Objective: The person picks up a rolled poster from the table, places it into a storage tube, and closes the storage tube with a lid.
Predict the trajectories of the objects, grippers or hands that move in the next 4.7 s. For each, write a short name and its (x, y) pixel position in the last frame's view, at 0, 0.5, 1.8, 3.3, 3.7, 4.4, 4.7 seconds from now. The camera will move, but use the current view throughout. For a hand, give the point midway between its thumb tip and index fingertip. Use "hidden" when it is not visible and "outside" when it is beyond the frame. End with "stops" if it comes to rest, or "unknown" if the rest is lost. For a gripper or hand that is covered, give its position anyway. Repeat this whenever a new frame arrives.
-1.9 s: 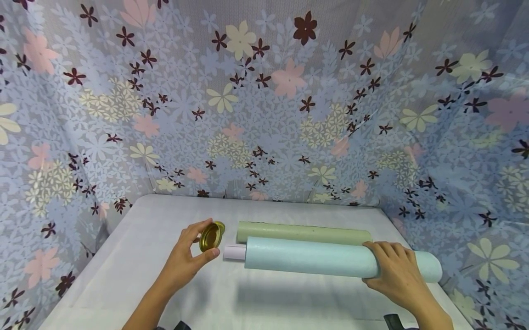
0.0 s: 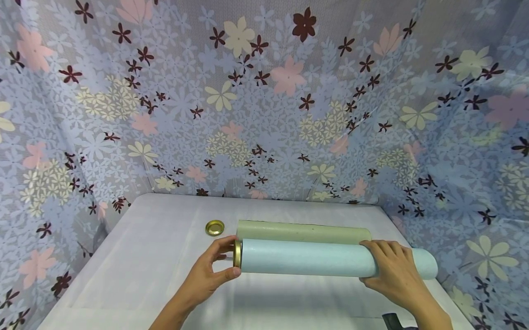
left hand: (246, 251) (249, 251) (247, 252) (253, 253) (252, 252) (253, 246) (267, 253)

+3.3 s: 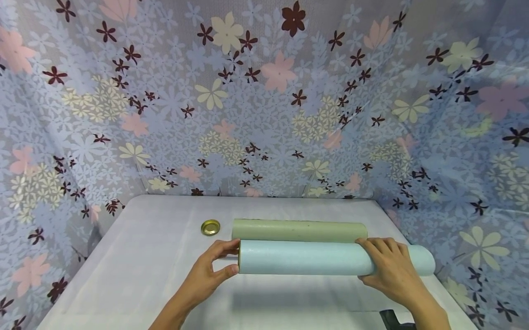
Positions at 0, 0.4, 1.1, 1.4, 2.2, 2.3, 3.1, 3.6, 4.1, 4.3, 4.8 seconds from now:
light blue storage tube: (336, 258) (335, 258) (334, 256) (334, 257) (334, 259) (334, 259) (329, 276) (326, 285) (325, 291) stops
left hand: (247, 253) (246, 252) (247, 245) (261, 252) (267, 258) (267, 259) (267, 272) (265, 280) (264, 286) stops
right hand: (363, 258) (362, 258) (361, 256) (362, 256) (361, 259) (361, 259) (354, 274) (352, 284) (351, 291) stops

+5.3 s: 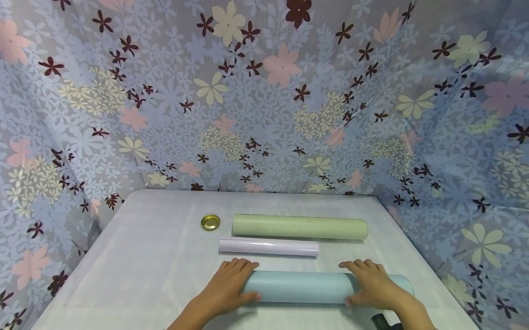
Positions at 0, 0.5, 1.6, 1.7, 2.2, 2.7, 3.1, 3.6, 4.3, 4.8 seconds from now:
left hand: (267, 277) (258, 260) (253, 241) (253, 241) (254, 241) (253, 242) stops
right hand: (346, 282) (344, 266) (337, 230) (336, 229) (332, 225) (330, 227) stops

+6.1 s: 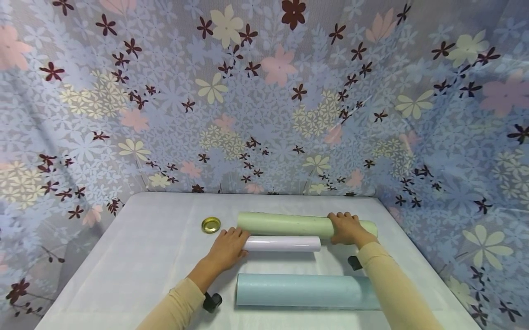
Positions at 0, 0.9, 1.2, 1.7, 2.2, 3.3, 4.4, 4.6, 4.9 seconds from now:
light green storage tube: (307, 225) (313, 215) (318, 212) (326, 206) (332, 204) (343, 202) (349, 203) stops
rolled white poster: (269, 244) (267, 236) (262, 234) (254, 227) (241, 225) (209, 217) (196, 209) stops
left hand: (255, 244) (250, 236) (245, 233) (236, 228) (222, 226) (189, 220) (174, 215) stops
right hand: (335, 228) (342, 217) (347, 214) (355, 208) (360, 206) (372, 203) (380, 204) stops

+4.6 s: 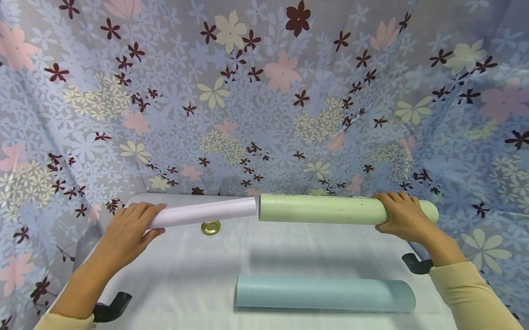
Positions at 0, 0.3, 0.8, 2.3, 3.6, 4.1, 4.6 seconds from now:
light green storage tube: (348, 210) (347, 211) (346, 211) (337, 212) (332, 215) (329, 215) (326, 215)
rolled white poster: (193, 214) (193, 213) (196, 214) (224, 214) (232, 216) stops
left hand: (173, 219) (173, 219) (176, 219) (203, 217) (230, 216) (238, 216) (243, 217)
right hand: (379, 211) (379, 212) (378, 213) (370, 214) (366, 216) (362, 215) (359, 215)

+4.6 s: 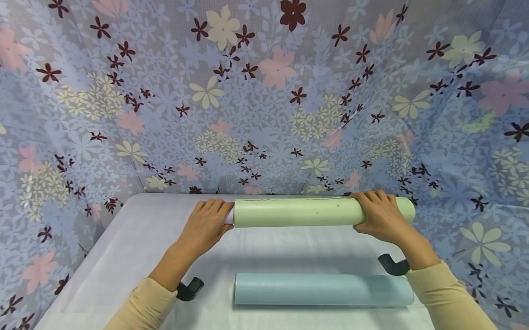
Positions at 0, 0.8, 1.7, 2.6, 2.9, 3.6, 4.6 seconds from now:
rolled white poster: (230, 215) (229, 217) (220, 223) (218, 223) (218, 224) (219, 223) (227, 223)
left hand: (240, 216) (239, 218) (214, 222) (205, 222) (207, 223) (211, 222) (229, 222)

